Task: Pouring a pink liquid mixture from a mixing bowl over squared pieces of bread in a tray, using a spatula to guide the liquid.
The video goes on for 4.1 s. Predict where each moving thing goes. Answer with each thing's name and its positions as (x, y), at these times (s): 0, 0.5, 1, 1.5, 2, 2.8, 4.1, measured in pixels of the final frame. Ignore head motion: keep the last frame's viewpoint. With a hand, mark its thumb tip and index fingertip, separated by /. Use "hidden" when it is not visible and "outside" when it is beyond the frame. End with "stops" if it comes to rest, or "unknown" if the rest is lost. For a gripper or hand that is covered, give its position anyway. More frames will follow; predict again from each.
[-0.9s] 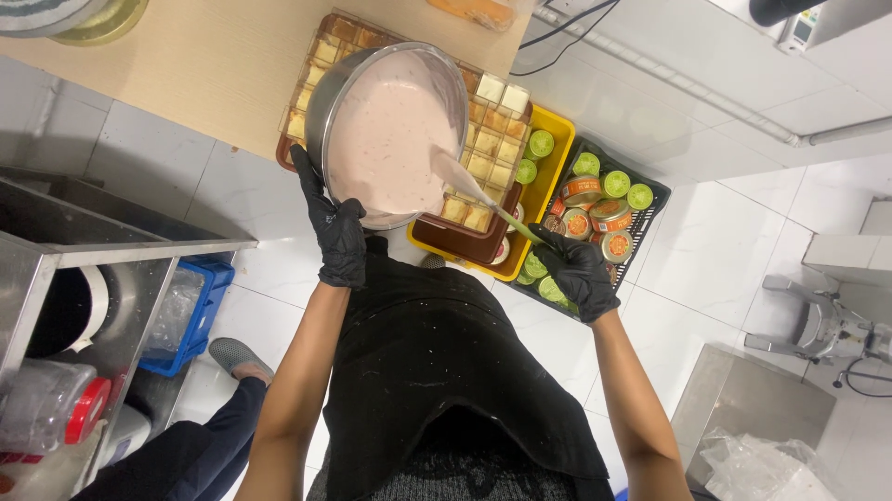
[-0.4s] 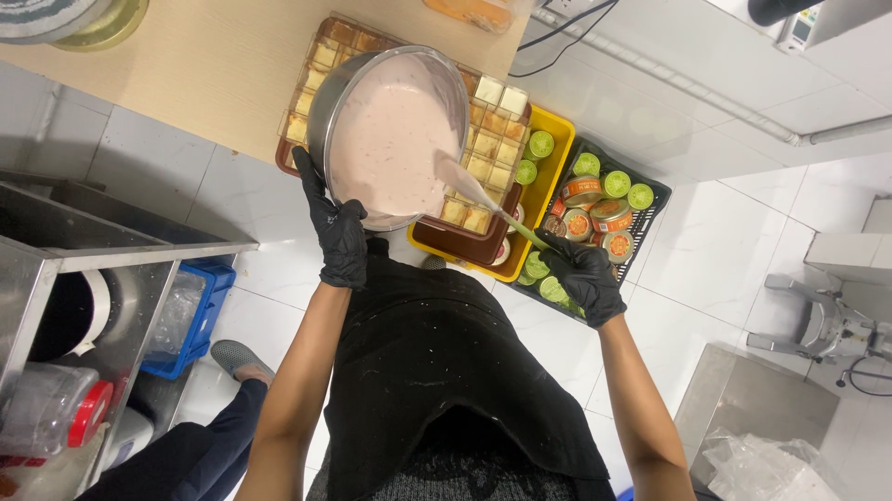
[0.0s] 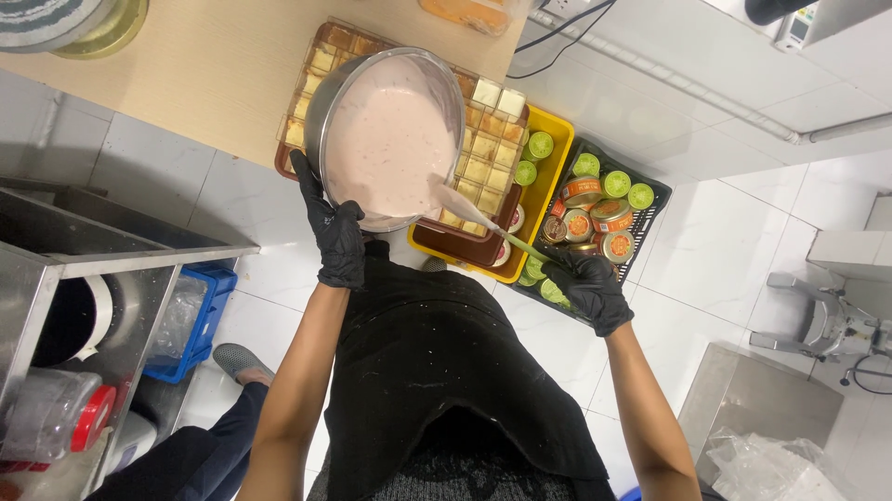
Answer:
steel mixing bowl: (386, 139) (380, 133) (398, 113) (410, 107) (410, 107) (412, 108) (419, 110)
spatula with green handle: (489, 224) (497, 220) (510, 167) (506, 196) (502, 191) (508, 183) (510, 208)
left hand: (354, 213)/(300, 152) (351, 210)/(296, 152) (364, 190)/(310, 125) (371, 179)/(319, 111) (371, 176)/(320, 112) (374, 178)/(322, 112) (380, 181)/(331, 114)
right hand: (546, 270)/(548, 251) (552, 269)/(548, 250) (559, 230)/(558, 206) (556, 244)/(557, 219) (548, 240)/(548, 216) (556, 240)/(557, 217) (543, 250)/(541, 229)

